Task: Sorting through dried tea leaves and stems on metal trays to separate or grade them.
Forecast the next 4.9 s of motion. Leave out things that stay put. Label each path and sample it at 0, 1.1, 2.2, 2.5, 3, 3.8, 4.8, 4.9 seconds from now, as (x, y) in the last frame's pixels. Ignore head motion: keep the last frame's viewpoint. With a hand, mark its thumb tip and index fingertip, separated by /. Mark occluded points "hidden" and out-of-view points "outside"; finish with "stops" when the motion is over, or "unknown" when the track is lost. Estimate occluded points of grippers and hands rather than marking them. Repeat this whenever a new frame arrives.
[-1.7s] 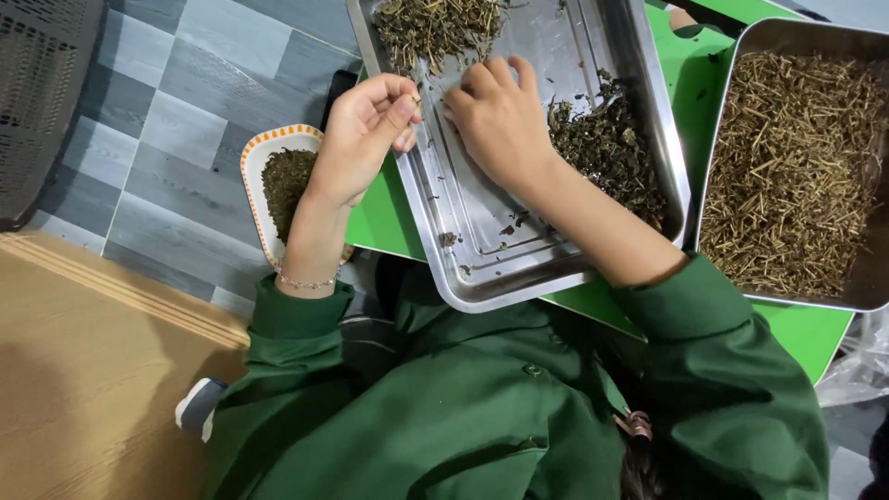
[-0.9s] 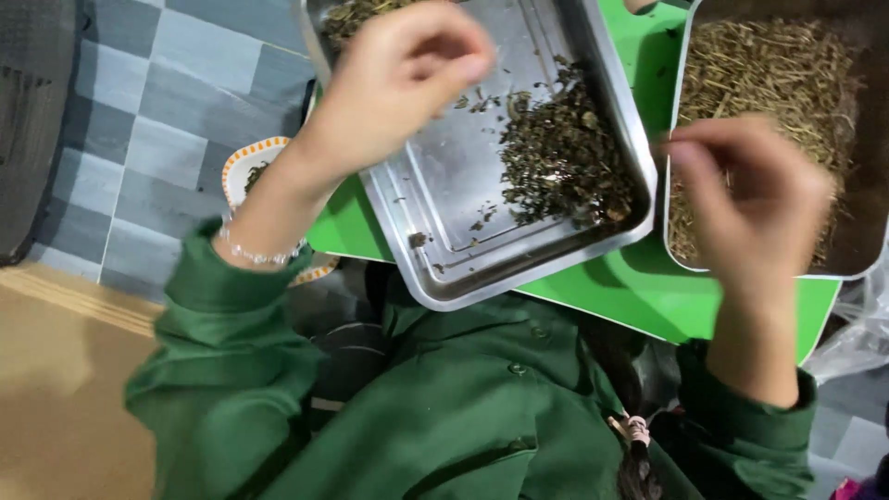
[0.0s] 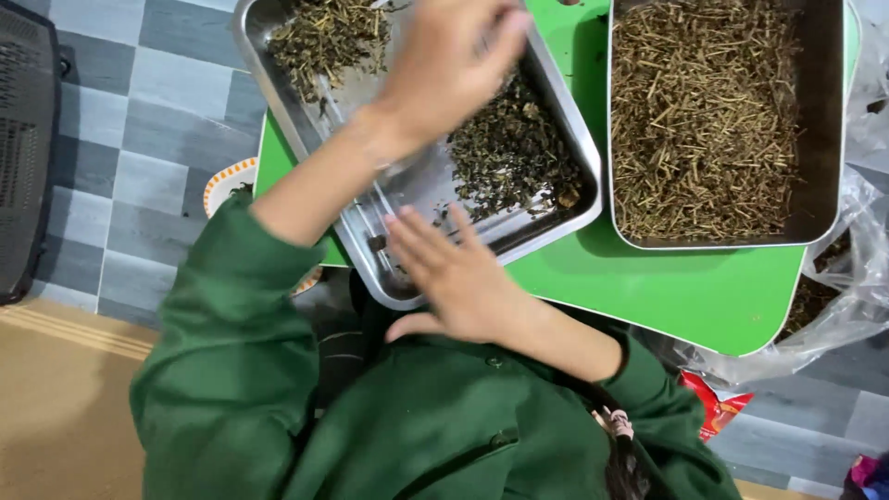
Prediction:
pile of dark tea leaves: (511, 156) (497, 142) (527, 132) (538, 136) (535, 132) (491, 151) stops
left hand: (527, 19)/(522, 31) (366, 90)/(380, 82) (361, 89)/(382, 75) (360, 86)/(380, 75) (364, 89)/(382, 77) (359, 90)/(377, 79) outside (430, 16)/outside
right hand: (391, 339)/(393, 236) (420, 301)/(446, 211) (375, 169)/(399, 87) (394, 168)/(423, 80) (419, 160)/(432, 98) (438, 285)/(433, 214) (418, 318)/(405, 249) (419, 317)/(408, 249)

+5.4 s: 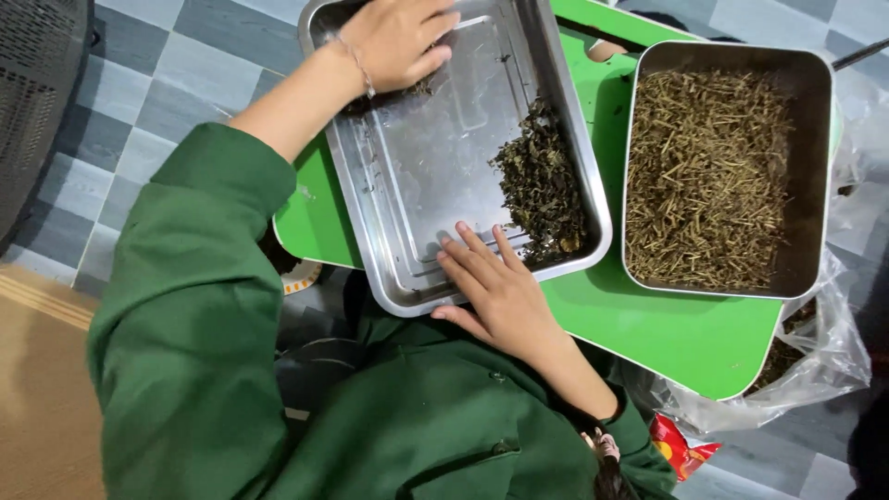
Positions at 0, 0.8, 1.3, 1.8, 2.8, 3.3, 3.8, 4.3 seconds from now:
small clump of mixed tea leaves and stems: hidden (421, 120) (426, 143) (412, 179) (413, 167) (404, 165) (411, 165) (386, 166)
left hand: (448, 51)/(455, 18) (434, 131)/(444, 98) (446, 157)/(456, 102) (422, 156)/(443, 129) (425, 195)/(419, 192) (411, 167)/(409, 171) (405, 159)/(416, 145) (388, 153)/(423, 142)
right hand: (431, 315)/(439, 256) (428, 303)/(443, 250) (428, 301)/(443, 248) (435, 300)/(441, 253) (461, 164)/(465, 163) (466, 147)/(459, 132) (475, 151)/(468, 151) (429, 156)/(430, 156)

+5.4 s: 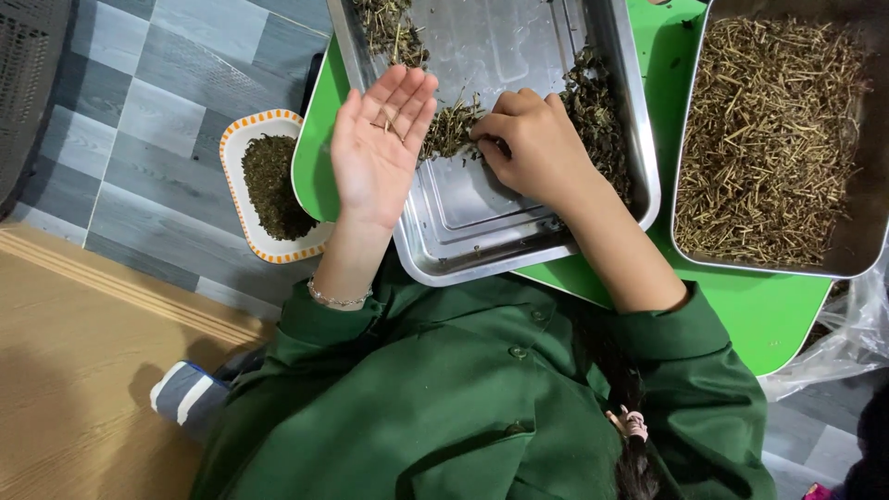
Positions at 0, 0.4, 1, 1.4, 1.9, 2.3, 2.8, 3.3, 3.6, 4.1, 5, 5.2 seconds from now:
small handful of tea stems: (388, 128) (389, 122) (422, 142) (420, 139) (421, 137) (422, 138) (431, 141) (452, 141) (446, 142) (431, 134) (440, 147) (439, 137)
left hand: (355, 91)/(401, 71) (360, 91)/(406, 71) (406, 104)/(446, 86) (396, 105)/(436, 87) (395, 102)/(438, 87) (395, 102)/(438, 87) (410, 104)/(458, 94) (428, 114)/(474, 103) (425, 113)/(466, 104) (399, 104)/(445, 95) (417, 115)/(458, 100) (405, 107)/(454, 89)
right hand: (484, 142)/(475, 134) (486, 142)/(486, 138) (471, 121)/(471, 112) (482, 131)/(485, 128) (498, 104)/(503, 105) (507, 129)/(491, 128) (476, 129)/(479, 124) (519, 94)/(527, 75) (497, 182)/(499, 186) (496, 124)/(500, 121) (449, 119)/(447, 123) (461, 91)/(450, 82)

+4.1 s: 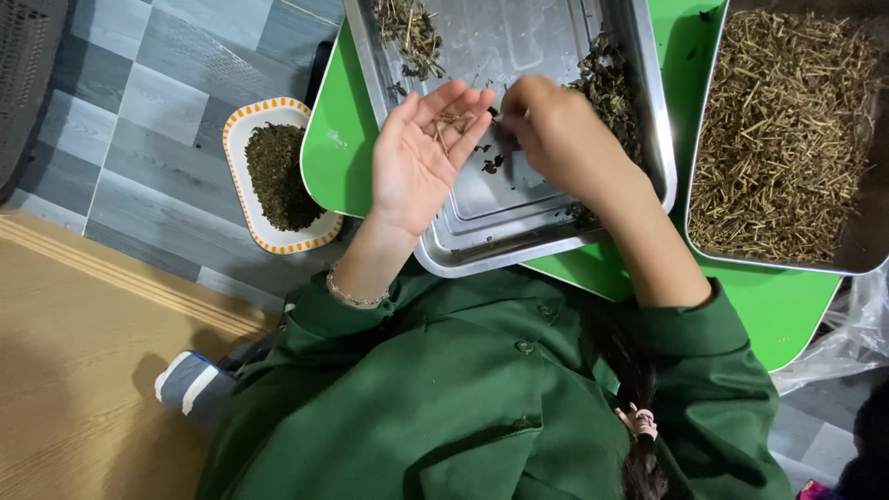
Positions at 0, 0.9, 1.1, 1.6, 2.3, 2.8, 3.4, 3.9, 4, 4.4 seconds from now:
left hand: (415, 95)/(461, 87) (431, 107)/(473, 92) (418, 99)/(469, 81) (397, 88)/(443, 72) (402, 87)/(446, 73) (405, 90)/(450, 70) (408, 92)/(453, 73) (418, 91)/(467, 81) (414, 92)/(465, 83) (401, 93)/(423, 94)
right hand: (510, 117)/(515, 114) (466, 111)/(463, 115) (480, 82)/(468, 73) (499, 82)/(495, 86) (497, 92)/(502, 88) (507, 73)/(503, 76) (491, 84)/(490, 85) (535, 48)/(518, 34) (541, 56)/(520, 38) (527, 68)/(523, 67)

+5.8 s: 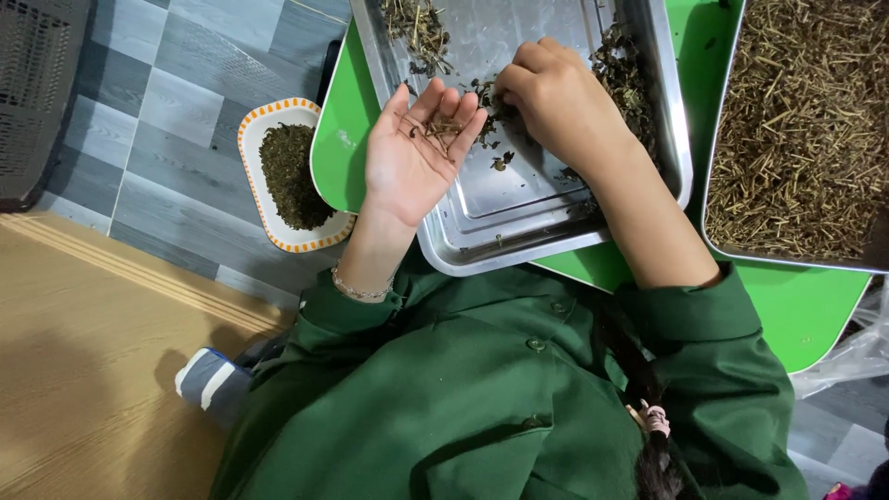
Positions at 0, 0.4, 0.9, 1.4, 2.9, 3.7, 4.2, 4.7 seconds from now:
small handful of tea stems: (436, 132) (437, 131) (446, 131) (440, 120) (444, 121) (452, 129) (470, 94) hidden
left hand: (404, 89)/(440, 86) (404, 88)/(440, 85) (419, 88)/(470, 79) (405, 83)/(452, 67) (405, 83)/(450, 68) (417, 85)/(471, 74) (452, 42)/(513, 30) outside
right hand: (512, 87)/(507, 89) (514, 88)/(516, 85) (468, 107)/(452, 99) (489, 72)/(497, 69) (557, 79)/(551, 80) (516, 79)/(517, 86) (557, 62)/(549, 57) (550, 78)/(559, 77)

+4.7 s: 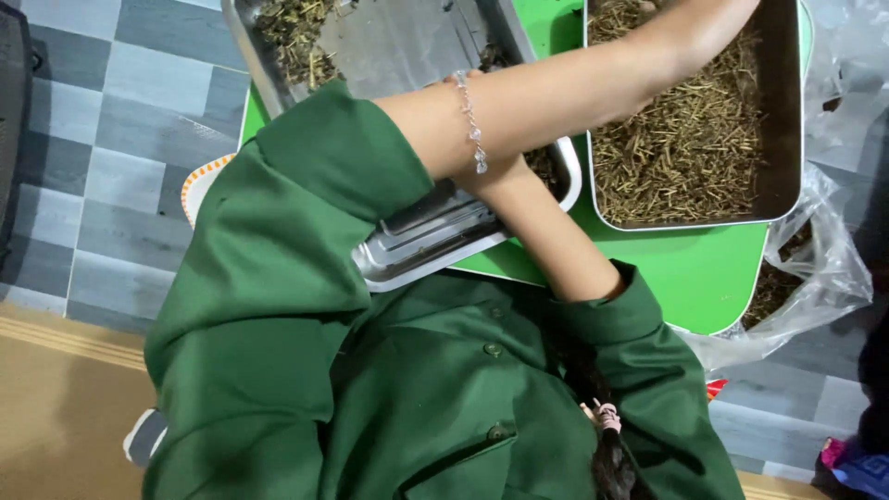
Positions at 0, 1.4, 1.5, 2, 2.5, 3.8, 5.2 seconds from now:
small clump of mixed tea leaves and stems: (313, 153) (313, 153) (313, 153) (349, 153) (374, 156) (377, 146) (377, 146)
left hand: outside (394, 88)/(402, 86) (368, 72)/(379, 71) (379, 130)/(380, 129) (383, 128)/(383, 129) (337, 98)/(345, 70) (291, 126)/(315, 105)
right hand: (439, 106)/(447, 104) (416, 142)/(400, 118) (409, 149)/(387, 121) (420, 130)/(422, 124) (413, 144)/(413, 140) (411, 116)/(411, 122) (422, 126)/(423, 129)

